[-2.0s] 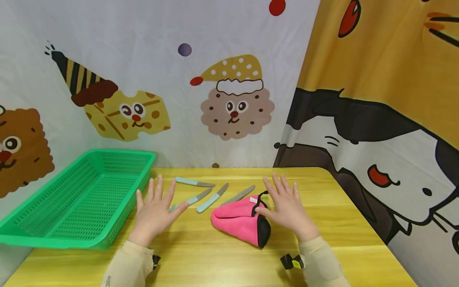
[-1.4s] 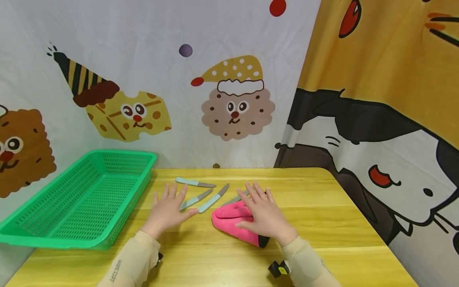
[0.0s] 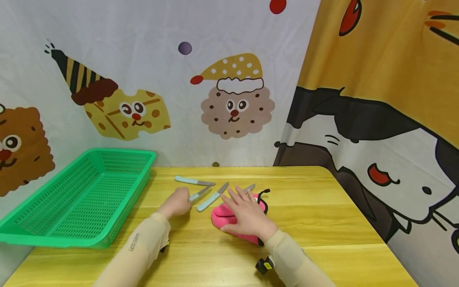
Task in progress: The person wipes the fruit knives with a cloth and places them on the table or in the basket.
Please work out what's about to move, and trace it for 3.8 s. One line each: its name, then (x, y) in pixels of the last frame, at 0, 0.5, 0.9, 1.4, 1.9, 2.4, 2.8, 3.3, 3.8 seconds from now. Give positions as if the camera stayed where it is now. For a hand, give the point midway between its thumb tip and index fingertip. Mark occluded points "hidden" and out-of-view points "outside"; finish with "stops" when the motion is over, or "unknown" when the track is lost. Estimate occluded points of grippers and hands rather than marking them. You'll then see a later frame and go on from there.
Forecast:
light blue-handled fruit knife: (194, 197) (192, 178) (182, 164) (185, 168) (193, 173) (200, 176) (207, 180) (211, 194) (215, 187)
pink cloth with black trim: (230, 218) (230, 218) (230, 218) (234, 220) (238, 218) (248, 203) (245, 183) (224, 188) (229, 179)
left hand: (188, 203) (190, 183) (183, 172) (187, 172) (195, 175) (200, 179) (208, 182) (214, 186) (217, 187)
right hand: (221, 212) (225, 211) (228, 212) (231, 222) (235, 217) (244, 196) (246, 176) (224, 182) (228, 174)

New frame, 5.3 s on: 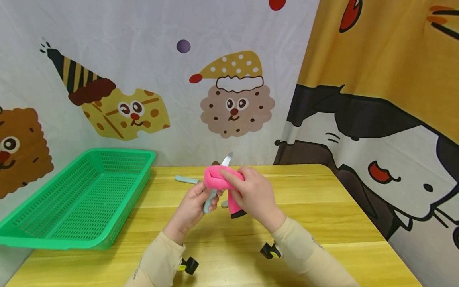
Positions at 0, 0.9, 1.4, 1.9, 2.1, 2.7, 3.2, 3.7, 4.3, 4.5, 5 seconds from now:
light blue-handled fruit knife: (214, 193) (219, 181) (215, 179) (213, 194) (214, 192) (219, 184) (214, 181) (211, 173) (234, 169) (219, 186) (220, 179)
pink cloth with black trim: (227, 184) (245, 163) (238, 173) (227, 187) (228, 186) (248, 176) (251, 179) (242, 186) (231, 191) (237, 186) (258, 175)
left hand: (217, 187) (219, 185) (216, 183) (216, 187) (217, 187) (219, 188) (214, 183) (207, 178) (215, 187) (217, 185) (214, 183)
right hand: (227, 179) (248, 156) (240, 168) (226, 182) (228, 181) (251, 167) (255, 169) (247, 178) (233, 186) (241, 181) (265, 169)

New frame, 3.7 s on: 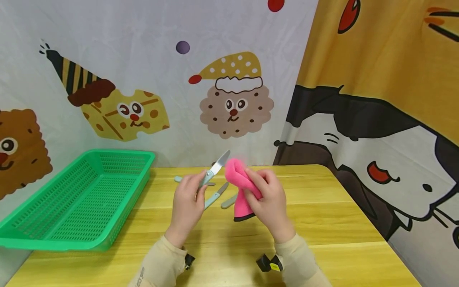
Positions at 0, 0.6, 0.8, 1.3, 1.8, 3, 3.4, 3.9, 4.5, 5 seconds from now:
light blue-handled fruit knife: (210, 174) (234, 169) (219, 186) (219, 180) (213, 178) (221, 183) (213, 180) (233, 170) (220, 186) (222, 186)
pink cloth with black trim: (242, 187) (230, 192) (236, 186) (257, 175) (239, 187) (255, 178) (249, 181) (230, 192) (238, 187) (257, 178)
left hand: (206, 179) (214, 188) (217, 186) (214, 184) (209, 182) (216, 185) (210, 182) (213, 187) (216, 186) (217, 187)
right hand: (246, 179) (232, 187) (241, 182) (264, 170) (242, 181) (261, 171) (254, 175) (232, 188) (242, 181) (261, 171)

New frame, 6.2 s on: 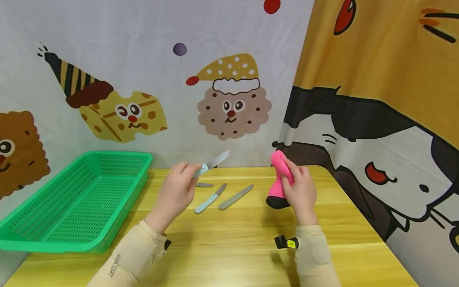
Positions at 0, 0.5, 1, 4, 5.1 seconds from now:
light blue-handled fruit knife: (204, 168) (165, 145) (118, 143) (102, 204) (102, 204)
left hand: (199, 172) (161, 148) (116, 147) (84, 165) (141, 153)
right hand: (286, 167) (284, 169) (278, 173) stops

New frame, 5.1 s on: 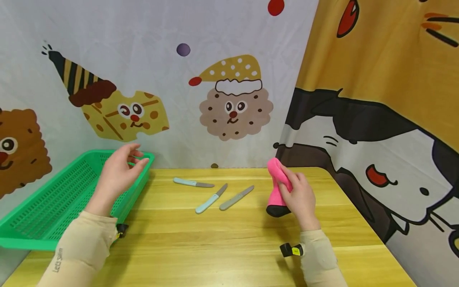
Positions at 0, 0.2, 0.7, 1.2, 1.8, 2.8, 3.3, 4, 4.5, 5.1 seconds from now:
pink cloth with black trim: (278, 185) (278, 185) (278, 185) (279, 185) (280, 185) (281, 185) (283, 184) (282, 184) (269, 184) (245, 193)
gray-green-handled fruit knife: (237, 198) (237, 198) (237, 198) (237, 198) (237, 198) (240, 195) (241, 180) (229, 167) (222, 175) (220, 185)
left hand: (144, 152) (164, 160) (208, 171) (231, 180) (241, 194) (235, 199) (241, 183) (231, 167) (224, 176) (221, 186)
right hand: (283, 175) (283, 175) (283, 175) (285, 174) (286, 174) (287, 174) (290, 174) (289, 173) (272, 175) (245, 187)

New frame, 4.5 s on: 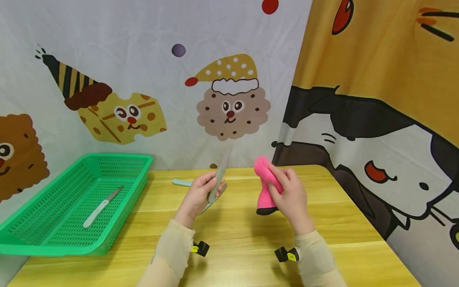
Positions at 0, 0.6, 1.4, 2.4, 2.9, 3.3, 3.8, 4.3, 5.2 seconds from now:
pink cloth with black trim: (267, 183) (243, 192) (231, 185) (247, 175) (225, 190) (225, 193) (243, 179) (255, 173) (228, 190)
gray-green-handled fruit knife: (219, 175) (218, 185) (218, 189) (207, 178) (207, 193) (210, 197) (218, 190) (215, 186) (208, 191)
left hand: (222, 176) (219, 186) (219, 191) (209, 182) (213, 186) (217, 191) (219, 193) (214, 190) (214, 186)
right hand: (270, 175) (243, 186) (234, 179) (252, 168) (228, 184) (227, 186) (248, 172) (262, 166) (230, 185)

